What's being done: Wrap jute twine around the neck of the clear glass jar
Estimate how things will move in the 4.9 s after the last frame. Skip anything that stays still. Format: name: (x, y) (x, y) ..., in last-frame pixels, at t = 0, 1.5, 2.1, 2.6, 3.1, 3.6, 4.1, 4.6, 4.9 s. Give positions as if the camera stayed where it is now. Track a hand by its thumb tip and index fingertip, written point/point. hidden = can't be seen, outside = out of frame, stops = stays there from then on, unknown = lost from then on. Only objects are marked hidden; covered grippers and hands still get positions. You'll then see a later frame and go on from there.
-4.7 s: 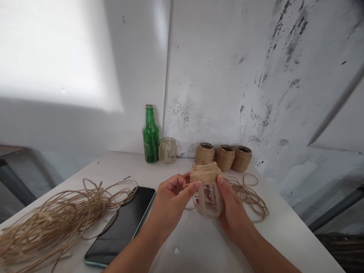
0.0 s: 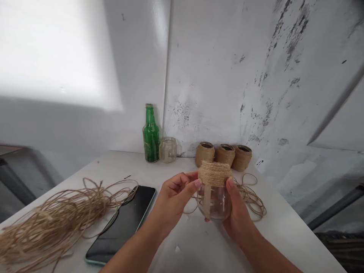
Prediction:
left hand: (204, 180)/(190, 196) (207, 183)/(192, 199) (210, 186)/(195, 202) (207, 184)/(191, 200) (211, 186)/(196, 202) (206, 181)/(194, 199) (204, 180)/(192, 199) (204, 180)/(190, 198) (207, 184)/(195, 200)
right hand: (226, 177)/(207, 175) (220, 179)/(207, 175) (218, 180)/(211, 173) (226, 178)/(202, 178) (216, 181)/(209, 173) (221, 181)/(208, 177) (226, 179)/(202, 178) unknown

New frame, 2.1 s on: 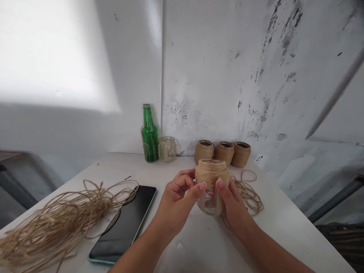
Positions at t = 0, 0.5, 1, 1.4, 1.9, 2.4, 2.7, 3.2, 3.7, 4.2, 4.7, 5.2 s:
left hand: (209, 182)/(195, 199) (205, 180)/(190, 197) (209, 182)/(195, 198) (205, 178)/(193, 196) (203, 177)/(191, 196) (203, 176)/(190, 195) (206, 181)/(195, 197) (203, 177)/(191, 194) (205, 178)/(191, 197) stops
right hand: (217, 176)/(210, 170) (225, 174)/(201, 175) (214, 178)/(208, 170) (220, 177)/(207, 174) (225, 174)/(201, 175) unknown

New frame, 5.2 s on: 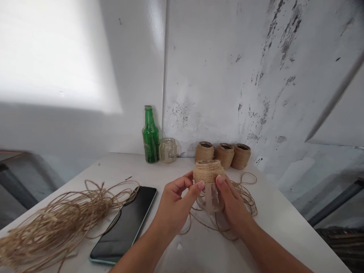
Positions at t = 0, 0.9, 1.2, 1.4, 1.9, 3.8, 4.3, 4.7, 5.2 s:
left hand: (208, 181)/(196, 200) (207, 183)/(194, 199) (207, 188)/(196, 202) (207, 190)/(197, 203) (208, 189)/(197, 203) (213, 193)/(197, 206) (213, 198)/(198, 208) (211, 195)/(198, 205) (211, 195)/(198, 206)

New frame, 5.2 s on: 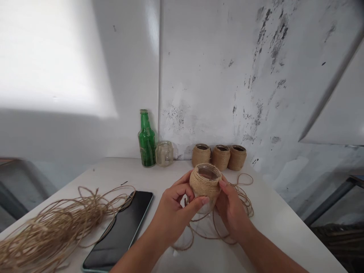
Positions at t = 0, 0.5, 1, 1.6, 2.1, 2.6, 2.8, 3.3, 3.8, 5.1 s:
right hand: (218, 178)/(206, 168) (217, 179)/(205, 169) (217, 181)/(206, 170) (215, 183)/(207, 172) (215, 187)/(208, 175) (214, 185)/(207, 174) (214, 185)/(207, 174) (213, 186)/(207, 174) (215, 188)/(208, 176) (202, 191)/(203, 172)

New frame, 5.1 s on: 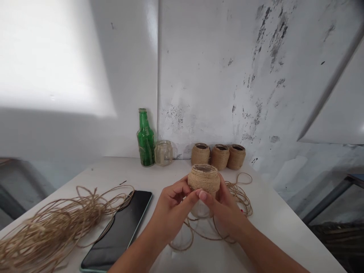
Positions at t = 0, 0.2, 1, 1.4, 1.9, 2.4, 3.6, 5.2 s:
glass jar partly wrapped in twine: (204, 188) (204, 187) (196, 184) (199, 185) (203, 183) (203, 185) (202, 187) (205, 188)
left hand: (205, 189)/(189, 207) (204, 187)/(190, 206) (189, 174)/(182, 194) (192, 177)/(184, 195) (193, 179)/(182, 196) (191, 177)/(181, 196) (200, 184)/(188, 205) (198, 182)/(189, 203)
right hand: (201, 190)/(202, 172) (204, 189)/(206, 165) (193, 203)/(201, 170) (196, 197)/(198, 174) (204, 196)/(203, 170) (212, 193)/(201, 172) (210, 184)/(204, 170) (214, 180)/(204, 173)

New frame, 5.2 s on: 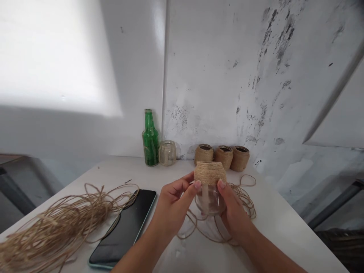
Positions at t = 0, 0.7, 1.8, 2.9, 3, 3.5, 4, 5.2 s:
right hand: (218, 181)/(208, 174) (214, 179)/(204, 176) (217, 181)/(208, 172) (219, 178)/(206, 177) (216, 180)/(206, 175) (215, 181)/(207, 178) (216, 180)/(201, 180) unknown

